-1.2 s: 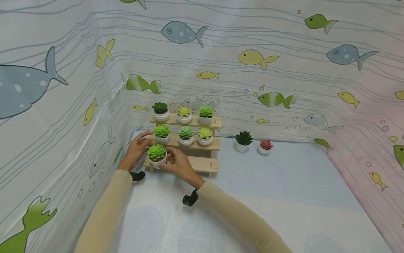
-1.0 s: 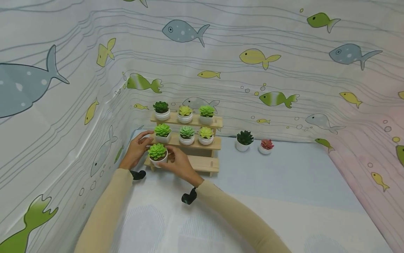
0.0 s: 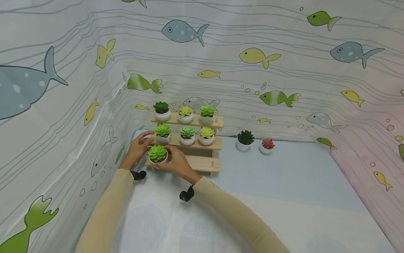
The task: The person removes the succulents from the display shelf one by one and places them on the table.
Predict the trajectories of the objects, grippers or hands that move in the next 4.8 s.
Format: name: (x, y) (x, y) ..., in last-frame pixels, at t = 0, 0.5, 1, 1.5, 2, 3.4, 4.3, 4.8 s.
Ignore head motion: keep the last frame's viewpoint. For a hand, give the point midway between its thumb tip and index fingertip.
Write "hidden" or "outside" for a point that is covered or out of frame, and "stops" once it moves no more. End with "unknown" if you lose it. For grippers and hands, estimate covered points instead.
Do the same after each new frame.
bright green succulent in white pot: (158, 156) (163, 155) (167, 155) (173, 155) (178, 156) (202, 153) (219, 152) (228, 150)
right hand: (154, 156) (159, 155) (163, 155) (169, 155) (175, 155) (199, 153) (216, 151) (225, 151)

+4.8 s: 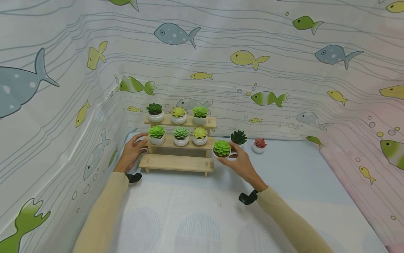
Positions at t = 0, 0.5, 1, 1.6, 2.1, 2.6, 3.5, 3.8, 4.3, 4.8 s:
bright green succulent in white pot: (222, 150) (231, 149) (240, 149) (253, 150) (264, 149) (271, 147) (281, 145) (281, 145) stops
right hand: (219, 150) (228, 149) (236, 149) (250, 150) (262, 149) (270, 147) (280, 145) (280, 145) (282, 145) (284, 144)

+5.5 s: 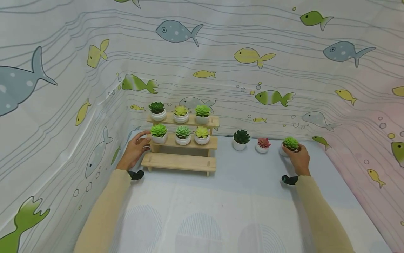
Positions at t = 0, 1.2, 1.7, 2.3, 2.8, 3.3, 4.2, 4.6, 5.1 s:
right hand: (290, 145) (298, 134) (287, 130) (269, 130) (257, 132) (245, 134) (227, 136) (216, 137) (206, 137)

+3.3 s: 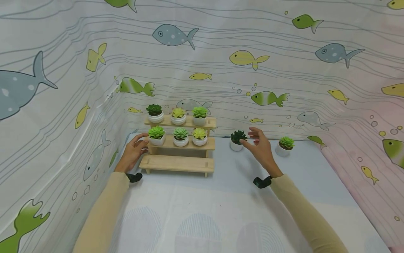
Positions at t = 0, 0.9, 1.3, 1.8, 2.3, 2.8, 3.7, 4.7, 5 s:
right hand: (242, 134) (225, 137) (214, 138) (204, 138) (199, 137) (197, 136) (196, 137) (198, 138) (200, 138)

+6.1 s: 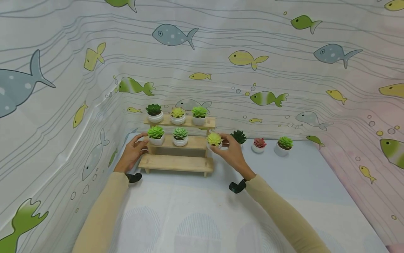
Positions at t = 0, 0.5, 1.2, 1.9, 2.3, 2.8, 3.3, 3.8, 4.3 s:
yellow-green succulent in white pot: (215, 141) (223, 144) (234, 149) (241, 155) (243, 157) (241, 159) stops
right hand: (211, 142) (220, 144) (231, 149) (238, 155) (239, 157) stops

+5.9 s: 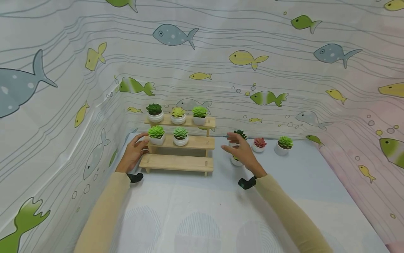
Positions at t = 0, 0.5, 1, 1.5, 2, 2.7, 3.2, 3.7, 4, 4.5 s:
right hand: (221, 140) (207, 139) (196, 138) (184, 139) (181, 135) (176, 134) (176, 135) (176, 135) (177, 135) (182, 136)

